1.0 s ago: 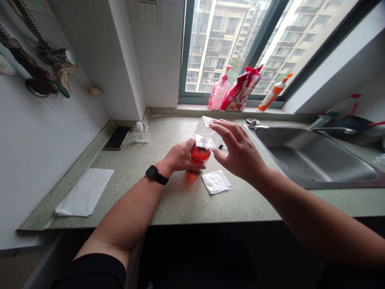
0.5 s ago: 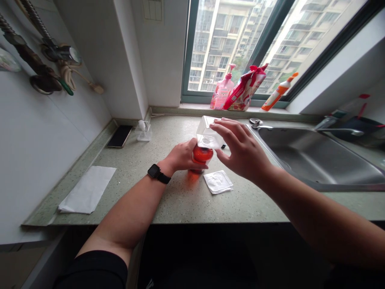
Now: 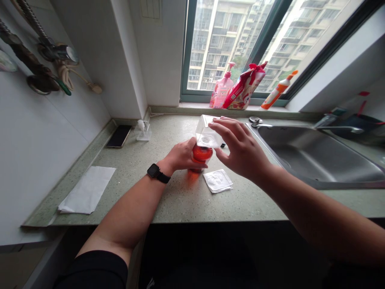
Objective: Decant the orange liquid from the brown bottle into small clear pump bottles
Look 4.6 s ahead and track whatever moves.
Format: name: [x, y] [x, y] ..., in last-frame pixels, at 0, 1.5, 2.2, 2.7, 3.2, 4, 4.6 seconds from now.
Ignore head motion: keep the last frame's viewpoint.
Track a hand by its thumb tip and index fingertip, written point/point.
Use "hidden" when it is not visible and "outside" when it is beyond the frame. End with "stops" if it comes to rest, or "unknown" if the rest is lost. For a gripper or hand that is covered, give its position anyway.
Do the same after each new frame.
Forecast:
brown bottle: [200, 157] [198, 154] [162, 132] [170, 132] stops
small clear square bottle: [209, 132] [223, 131] [215, 137] [212, 139] [206, 146] [203, 145] [198, 147]
white pump head with tube: hidden hidden [245, 147] [245, 147] [245, 147] [233, 141] [223, 147]
left hand: [207, 168]/[200, 147] [205, 165]/[198, 145] [172, 133]/[157, 123] [182, 133]/[168, 117] [210, 159]/[199, 134] [205, 154]/[200, 135] [204, 156]/[200, 133]
right hand: [219, 146]/[206, 125] [228, 138]/[230, 128] [221, 142]/[221, 133] [219, 144]/[216, 137] [218, 147]/[215, 136] [231, 144]/[231, 141] [220, 150]/[217, 147]

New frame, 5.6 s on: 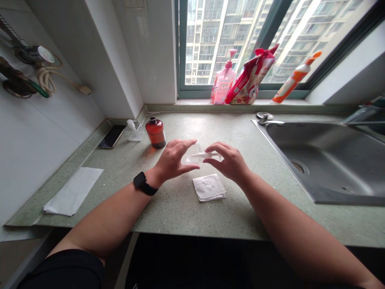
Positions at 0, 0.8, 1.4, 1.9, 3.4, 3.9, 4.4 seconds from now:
small clear square bottle: [191, 156] [192, 158] [191, 157] [190, 159] [130, 109] [124, 138] hidden
white pump head with tube: [208, 156] [207, 158] [205, 157] [205, 157] [119, 107] [115, 127] hidden
left hand: [200, 169]/[198, 141] [201, 174]/[199, 147] [200, 172]/[199, 146] [200, 171]/[202, 148] [144, 120]/[117, 101] [128, 136]/[111, 132] unknown
right hand: [203, 159]/[205, 156] [203, 159]/[206, 160] [205, 159]/[205, 160] [204, 160]/[205, 158] [212, 144]/[208, 143] [210, 147]/[209, 143] [208, 152]/[208, 143]

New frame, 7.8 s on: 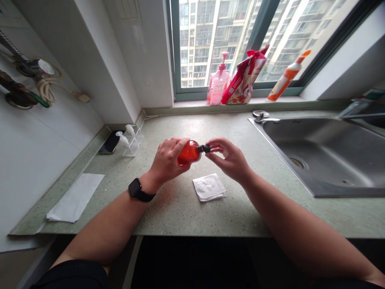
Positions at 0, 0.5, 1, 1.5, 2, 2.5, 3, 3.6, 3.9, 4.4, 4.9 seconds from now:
brown bottle: [188, 153] [189, 155] [189, 155] [191, 156] [178, 144] [147, 132] stops
small black bottle cap: [207, 149] [204, 153] [203, 151] [205, 152] [187, 134] [145, 121] stops
left hand: [187, 162]/[190, 141] [186, 164]/[193, 142] [186, 163]/[193, 142] [188, 164]/[193, 143] [188, 153]/[178, 131] [158, 136]/[140, 122] [158, 137]/[140, 125] [156, 136]/[137, 120] [154, 135]/[159, 134] [171, 139]/[166, 159] [170, 139]/[165, 157]
right hand: [205, 155]/[206, 147] [204, 155]/[204, 153] [212, 151]/[212, 161] [205, 156]/[204, 153] [210, 149]/[208, 141] [203, 154]/[201, 145] [202, 155]/[197, 149] [201, 155]/[196, 150] [214, 144]/[210, 152] [224, 134]/[223, 143] [220, 137]/[220, 147]

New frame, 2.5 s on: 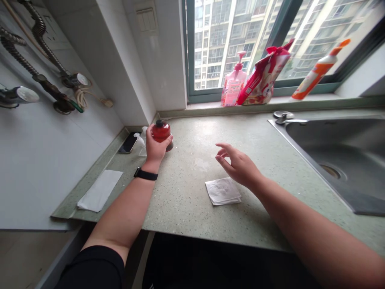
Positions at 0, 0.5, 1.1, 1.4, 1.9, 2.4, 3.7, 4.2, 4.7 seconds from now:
brown bottle: [161, 134] [161, 136] [162, 135] [163, 135] [163, 135] [163, 135] [163, 135] [160, 135] [175, 136]
small black bottle cap: [160, 124] [160, 126] [158, 125] [159, 125] [159, 125] [159, 125] [159, 125] [158, 125] [177, 125]
left hand: [172, 137]/[155, 125] [171, 139]/[155, 127] [170, 138]/[153, 122] [169, 137]/[173, 136] [184, 141]/[179, 160] [184, 140]/[178, 158] [175, 139]/[170, 134] [170, 137]/[154, 127] [184, 142]/[172, 127]
right hand: [216, 156]/[214, 147] [215, 158]/[210, 151] [214, 158]/[209, 153] [228, 146]/[224, 155] [240, 136]/[238, 146] [235, 140]/[235, 150] [226, 146]/[224, 151] [220, 151]/[220, 157] [222, 150]/[221, 152]

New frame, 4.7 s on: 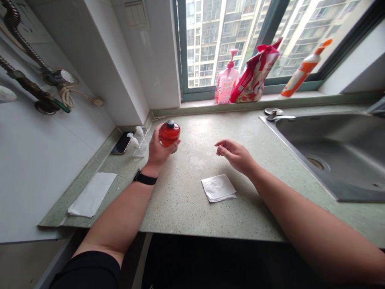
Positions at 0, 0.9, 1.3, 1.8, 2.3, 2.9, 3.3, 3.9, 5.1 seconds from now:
brown bottle: [169, 135] [202, 158] [202, 158] [201, 157] [198, 153] [199, 156] [200, 156] [206, 142] [218, 135]
small black bottle cap: [171, 124] [217, 154] [217, 153] [214, 152] [210, 147] [214, 153] [215, 151] [236, 133] [238, 144]
left hand: [179, 141]/[166, 125] [205, 169]/[206, 145] [206, 170]/[206, 145] [205, 169]/[204, 144] [204, 165]/[199, 140] [204, 167]/[202, 143] [205, 167]/[202, 143] [211, 152]/[203, 130] [205, 130]/[199, 112]
right hand: [217, 147]/[215, 149] [212, 156]/[213, 155] [214, 157]/[211, 153] [213, 159]/[215, 137] [221, 149]/[217, 142] [211, 160]/[211, 152] [219, 154]/[211, 155] [234, 137]/[230, 132] [237, 148]/[236, 144]

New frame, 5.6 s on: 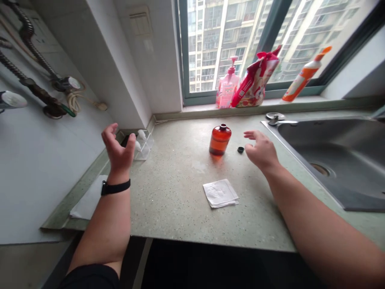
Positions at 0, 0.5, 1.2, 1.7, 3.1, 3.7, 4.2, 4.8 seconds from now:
small clear square bottle: [141, 152] [137, 154] [190, 164] [196, 167] [191, 163] stops
white pump head with tube: [137, 145] [133, 145] [204, 159] [207, 162] [208, 156] [208, 155] [211, 161] [208, 156]
left hand: [133, 137]/[118, 126] [144, 154]/[130, 144] [192, 169]/[193, 149] [197, 171]/[202, 158] [200, 172]/[193, 151] [200, 174]/[193, 152] [203, 177]/[197, 153] [201, 175]/[194, 153]
right hand: [246, 146]/[241, 135] [238, 146]/[233, 136] [218, 161]/[210, 159] [205, 164]/[208, 165] [207, 162]/[215, 138] [208, 161]/[212, 145] [206, 169]/[208, 160] [207, 164]/[207, 156]

